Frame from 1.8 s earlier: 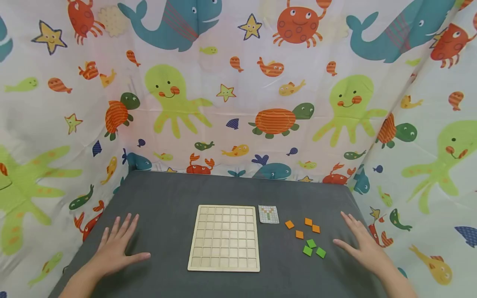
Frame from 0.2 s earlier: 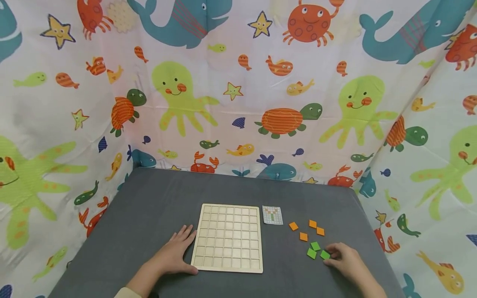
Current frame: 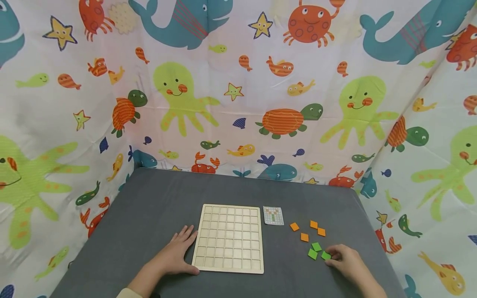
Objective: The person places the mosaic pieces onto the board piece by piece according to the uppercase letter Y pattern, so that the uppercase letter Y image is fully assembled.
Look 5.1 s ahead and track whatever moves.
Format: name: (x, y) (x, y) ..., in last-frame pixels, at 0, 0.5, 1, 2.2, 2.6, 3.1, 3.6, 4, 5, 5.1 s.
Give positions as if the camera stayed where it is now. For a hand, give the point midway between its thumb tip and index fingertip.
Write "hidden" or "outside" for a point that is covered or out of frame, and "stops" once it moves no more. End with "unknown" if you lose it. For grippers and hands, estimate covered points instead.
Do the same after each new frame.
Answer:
green square mosaic tile: (326, 256) (325, 249) (309, 237) (271, 235) (257, 236) (243, 238) (232, 243) (229, 250) stops
right hand: (325, 256) (325, 248) (309, 237) (271, 236) (258, 235) (244, 238) (234, 242) (230, 250) (236, 242) (239, 240)

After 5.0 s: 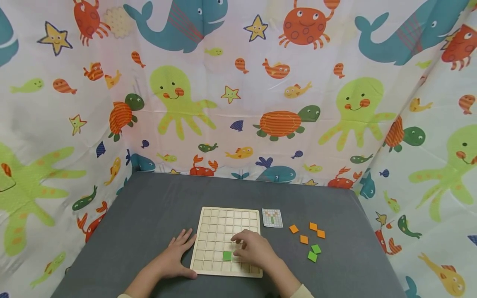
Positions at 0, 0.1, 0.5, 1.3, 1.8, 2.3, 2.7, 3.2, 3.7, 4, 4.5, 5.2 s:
green square mosaic tile: (316, 249) (316, 249) (316, 249) (316, 249) (316, 249) (316, 249) (316, 249) (316, 249) (315, 248) (314, 244) (304, 236) (286, 232)
right hand: (234, 245) (237, 243) (249, 239) (270, 235) (284, 232) (300, 229) (313, 235) (317, 246) (316, 249) (315, 245) (304, 237) (287, 233)

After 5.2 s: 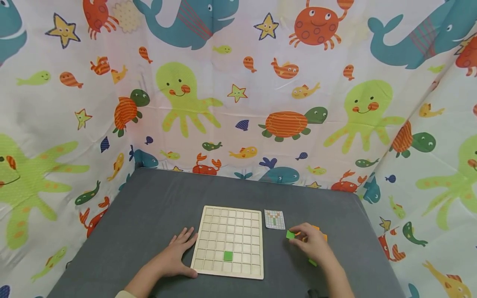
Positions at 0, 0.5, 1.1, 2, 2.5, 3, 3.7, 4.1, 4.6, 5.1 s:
green square mosaic tile: (290, 235) (277, 235) (262, 233) (238, 238) (230, 242) (230, 245) stops
right hand: (290, 235) (277, 235) (263, 233) (239, 237) (230, 243) (231, 245) (229, 245) (230, 245) (238, 237) (257, 231)

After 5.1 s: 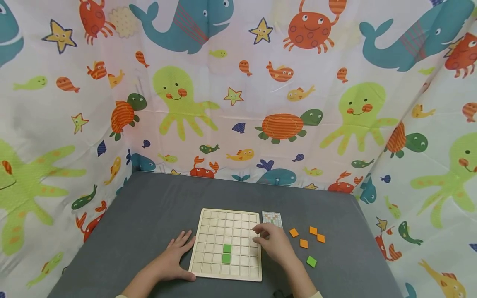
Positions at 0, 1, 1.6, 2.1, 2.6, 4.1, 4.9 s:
green square mosaic tile: (312, 262) (312, 262) (312, 262) (312, 262) (311, 261) (279, 241) (252, 233)
right hand: (255, 233) (284, 235) (300, 243) (312, 252) (311, 262) (280, 241) (254, 233)

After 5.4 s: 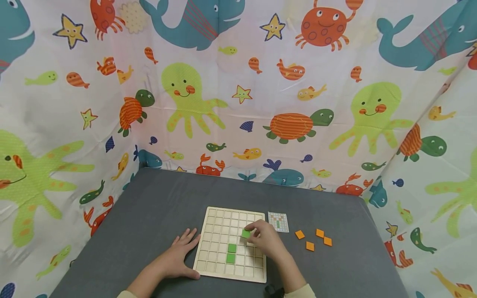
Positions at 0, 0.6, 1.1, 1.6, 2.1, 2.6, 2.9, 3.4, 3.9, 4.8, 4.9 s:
green square mosaic tile: (246, 234) (235, 237) stops
right hand: (247, 233) (236, 237) (234, 238) (233, 237) (242, 234) (256, 230) (268, 228) (292, 229) (315, 233) (327, 239) (328, 241)

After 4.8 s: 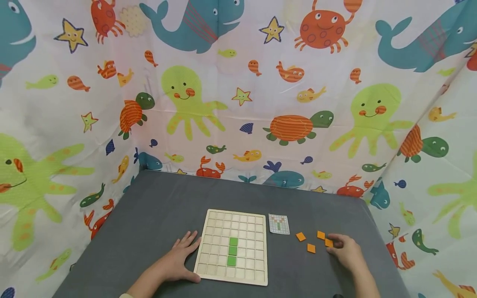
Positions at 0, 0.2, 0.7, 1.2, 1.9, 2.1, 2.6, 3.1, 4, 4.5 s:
orange square mosaic tile: (329, 243) (328, 243) (329, 243) (321, 235) (297, 228) (291, 227) (273, 223) (259, 220) (232, 219) (222, 219)
right hand: (328, 241) (329, 242) (329, 241) (320, 234) (297, 228) (291, 226) (274, 222) (259, 220) (233, 218) (223, 219)

